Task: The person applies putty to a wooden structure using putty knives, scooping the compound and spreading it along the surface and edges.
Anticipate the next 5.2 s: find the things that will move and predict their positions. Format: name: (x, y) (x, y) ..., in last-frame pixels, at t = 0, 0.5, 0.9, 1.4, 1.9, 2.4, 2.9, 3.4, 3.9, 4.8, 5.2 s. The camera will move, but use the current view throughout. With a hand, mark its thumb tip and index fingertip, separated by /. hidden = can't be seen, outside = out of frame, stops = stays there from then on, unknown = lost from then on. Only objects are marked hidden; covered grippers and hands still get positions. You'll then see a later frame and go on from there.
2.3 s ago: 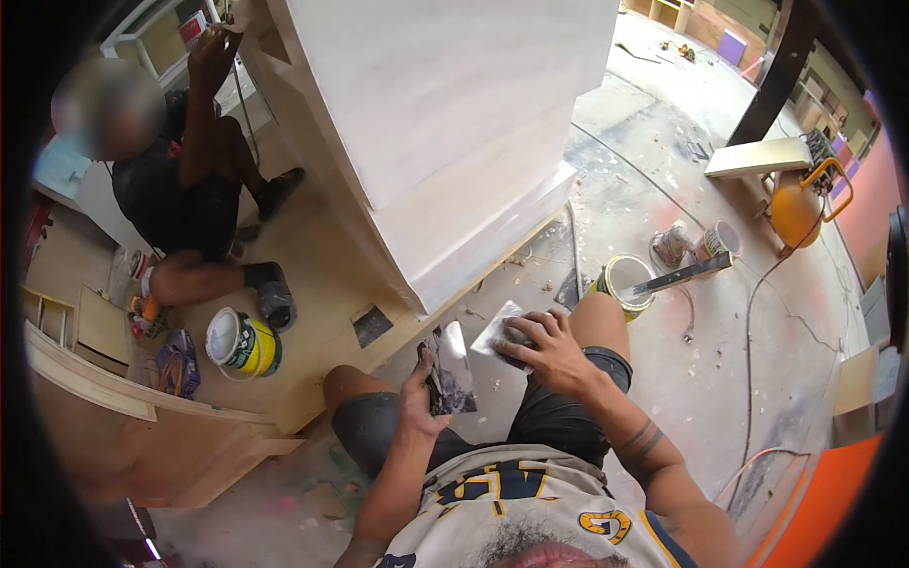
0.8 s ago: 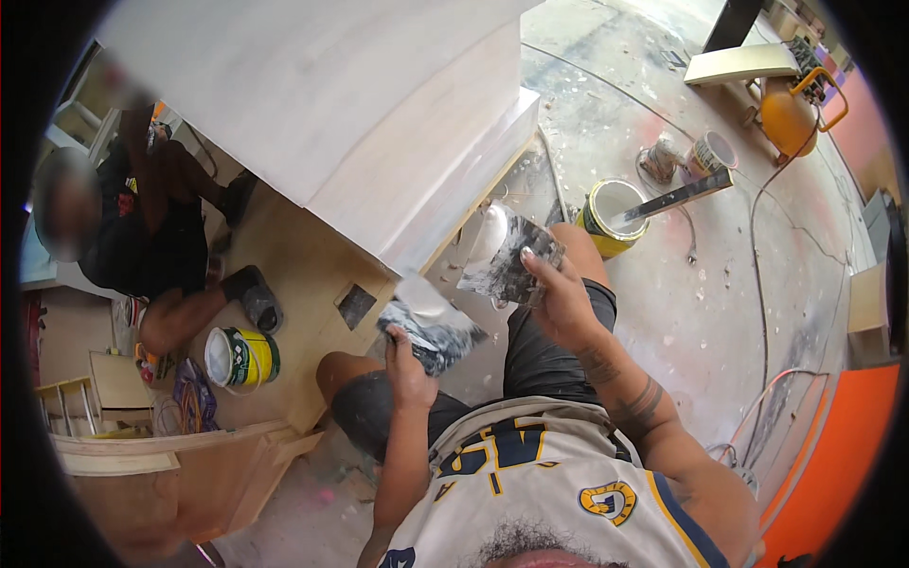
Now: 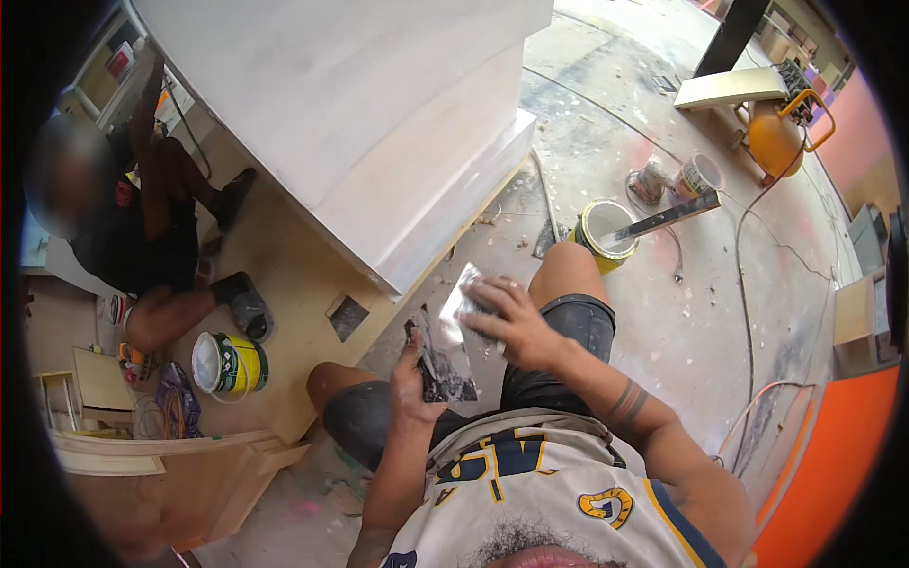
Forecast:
wide metal putty scraper: (446, 355) (427, 329) (432, 342) (436, 344) (442, 359) (405, 325) (442, 346) (441, 366) (431, 356) (418, 346) (406, 339)
metal putty scraper: (470, 301) (500, 281) (480, 333) (489, 312) (488, 333) (515, 297) (500, 300) (508, 312) (505, 308) (539, 143) (534, 78)
left hand: (410, 336)/(436, 316) (387, 324)/(410, 305) (433, 359)/(428, 330) (418, 343)/(435, 326) (413, 343)/(453, 330) (382, 349)/(386, 329) (436, 367)/(447, 332) (418, 356)/(446, 350) (392, 343)/(412, 322) (385, 346)/(403, 330) (379, 343)/(397, 328)
right hand: (499, 337)/(457, 323) (527, 314)/(508, 281) (496, 321)/(482, 320) (521, 337)/(498, 313) (507, 360)/(473, 353) (524, 303)/(517, 280) (521, 294)/(505, 290) (537, 337)/(519, 303) (531, 326)/(493, 308) (547, 143)/(539, 132) (534, 78)/(529, 70)

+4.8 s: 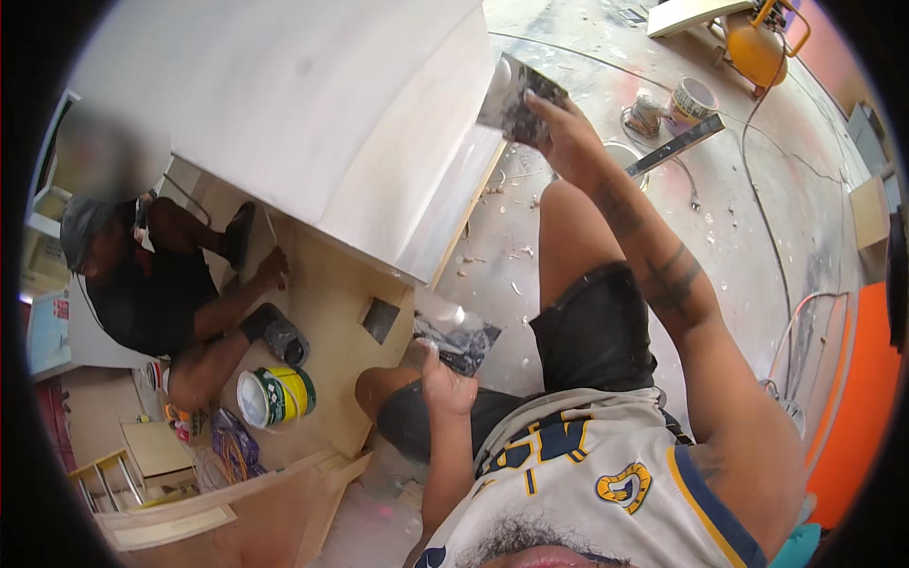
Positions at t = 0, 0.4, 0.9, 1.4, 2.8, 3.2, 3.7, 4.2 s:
wide metal putty scraper: (452, 332) (437, 328) (451, 336) (462, 330) (467, 335) (462, 341) (459, 341) (428, 354)
metal putty scraper: (520, 101) (498, 39) (479, 32) (483, 27) (463, 45) (438, 76) (402, 131) (343, 226)
left hand: (419, 341)/(433, 320) (412, 339)/(426, 320) (422, 346)/(438, 327) (432, 337)/(448, 319) (435, 340)/(453, 321) (431, 346)/(449, 326) (430, 351)/(444, 326) (409, 366)/(414, 347)
right hand: (528, 99)/(517, 90) (497, 39)/(491, 32) (482, 30)/(476, 18) (487, 29)/(480, 13) (461, 49)/(456, 35) (436, 77)/(432, 60) (397, 135)/(393, 112) (365, 233)/(338, 203)

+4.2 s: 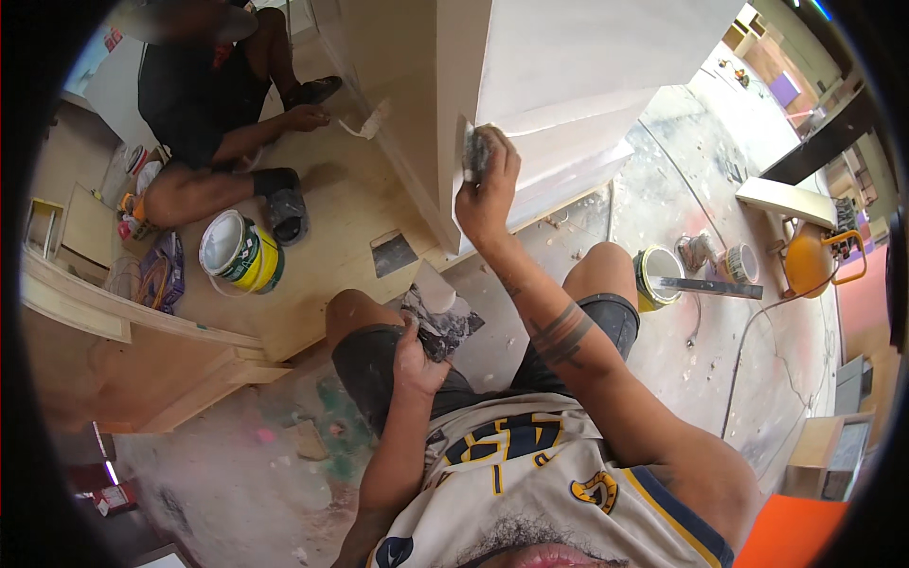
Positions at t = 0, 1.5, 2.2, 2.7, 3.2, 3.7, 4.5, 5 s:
wide metal putty scraper: (439, 311) (462, 281) (470, 303) (472, 303) (471, 304) (471, 304) (447, 301) (432, 297)
metal putty scraper: (470, 151) (575, 206) (637, 112) (643, 116) (638, 111) (604, 121) (507, 154) (462, 194)
left hand: (415, 310)/(431, 296) (450, 299)/(455, 280) (439, 293)/(444, 287) (441, 292)/(447, 284) (439, 292)/(455, 284) (436, 293)/(456, 283) (411, 297)/(434, 280) (398, 297)/(418, 281)
right hand: (480, 171)/(487, 130) (582, 207)/(573, 202) (639, 122)/(642, 113) (643, 124)/(644, 116) (638, 120)/(641, 110) (603, 128)/(609, 116) (507, 182)/(514, 139) (474, 218)/(464, 183)

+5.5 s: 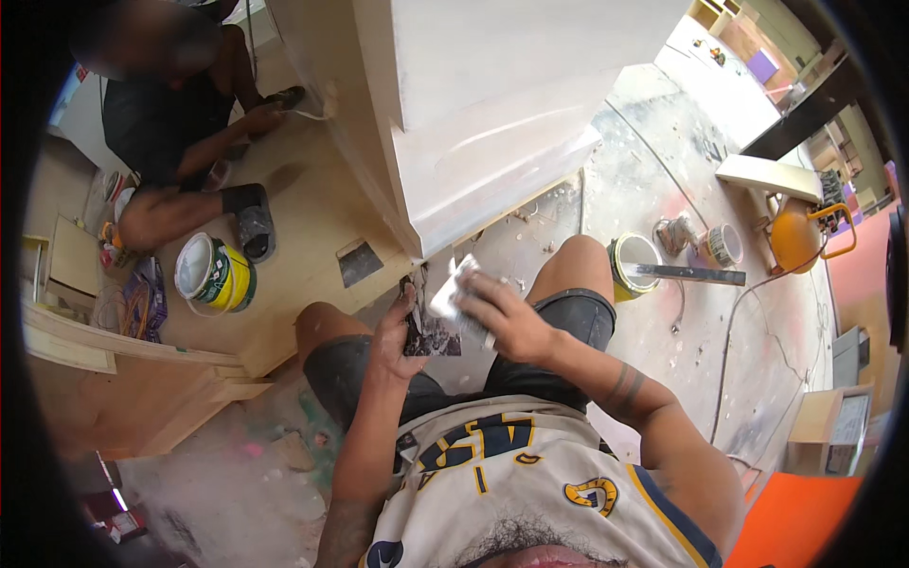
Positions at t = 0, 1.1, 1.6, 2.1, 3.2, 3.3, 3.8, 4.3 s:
wide metal putty scraper: (429, 315) (425, 294) (428, 300) (429, 302) (424, 306) (421, 306) (407, 306) (392, 304)
metal putty scraper: (462, 297) (604, 125) (599, 114) (594, 111) (520, 137) (512, 141) (449, 181) (405, 222)
left hand: (415, 295)/(433, 280) (397, 302)/(406, 304) (401, 304)/(407, 301) (405, 305)/(408, 298) (388, 305)/(401, 294) (384, 305)/(399, 291) (364, 311)/(389, 288) (354, 313)/(375, 292)
right hand: (489, 330)/(458, 304) (599, 130)/(599, 125) (599, 122)/(601, 115) (595, 121)/(598, 111) (517, 150)/(525, 130) (508, 156)/(517, 133) (456, 204)/(455, 167) (417, 237)/(407, 207)

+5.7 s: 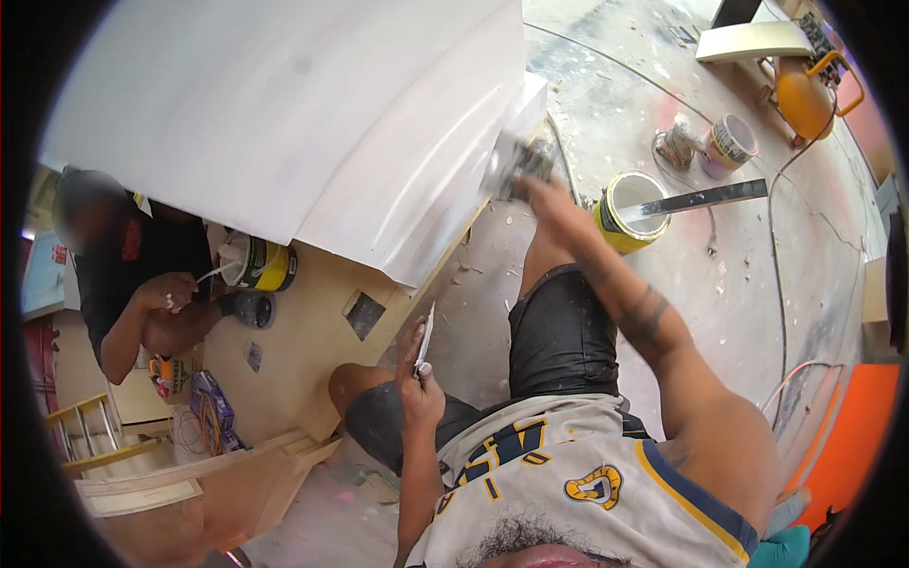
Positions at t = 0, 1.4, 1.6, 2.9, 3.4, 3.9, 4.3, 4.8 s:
wide metal putty scraper: (425, 345) (413, 349) (412, 350) (397, 342) (379, 354) (415, 361) (416, 349) (411, 349)
metal putty scraper: (516, 168) (529, 78) (532, 69) (422, 208) (379, 291) (448, 309) (566, 84) (531, 74)
left hand: (427, 358)/(429, 330) (390, 368)/(405, 367) (391, 368)/(406, 367) (365, 366)/(377, 337) (355, 373)/(360, 346) (388, 355)/(401, 335) (383, 349)/(394, 329) (381, 350)/(395, 331)
right hand: (521, 173)/(516, 167) (529, 87)/(528, 76) (532, 80)/(531, 72) (428, 223)/(418, 197) (394, 293)/(371, 278) (488, 318)/(438, 310) (560, 93)/(557, 90) (529, 82)/(530, 78)

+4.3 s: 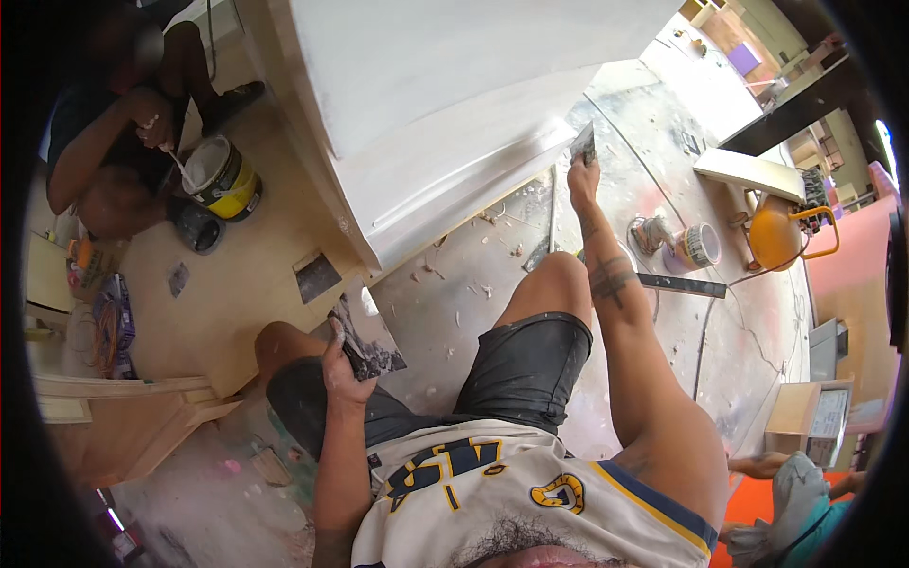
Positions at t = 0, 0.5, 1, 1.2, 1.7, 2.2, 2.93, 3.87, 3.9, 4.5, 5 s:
wide metal putty scraper: (366, 335) (357, 334) (371, 330) (373, 334) (353, 331) (328, 332) (351, 348) (358, 335) (362, 330) (345, 326) (344, 328)
metal putty scraper: (582, 145) (553, 122) (528, 140) (509, 150) (451, 182) (355, 258) (430, 300) (522, 186) (545, 179) (558, 125) (557, 127)
left hand: (333, 324)/(349, 307) (326, 325)/(345, 309) (340, 317)/(358, 304) (341, 319)/(359, 306) (322, 327)/(339, 308) (305, 336)/(310, 318) (312, 341)/(335, 314) (337, 349)/(343, 329) (328, 342)/(340, 322) (314, 326)/(333, 308) (313, 330)/(332, 312)
right hand: (574, 150)/(571, 146) (549, 128)/(550, 125) (522, 146)/(525, 139) (503, 156)/(506, 148) (442, 195)/(448, 182) (357, 266)/(357, 244) (459, 318)/(430, 290) (510, 209)/(504, 204) (527, 194)/(522, 191) (555, 135)/(556, 132) (556, 137)/(555, 130)

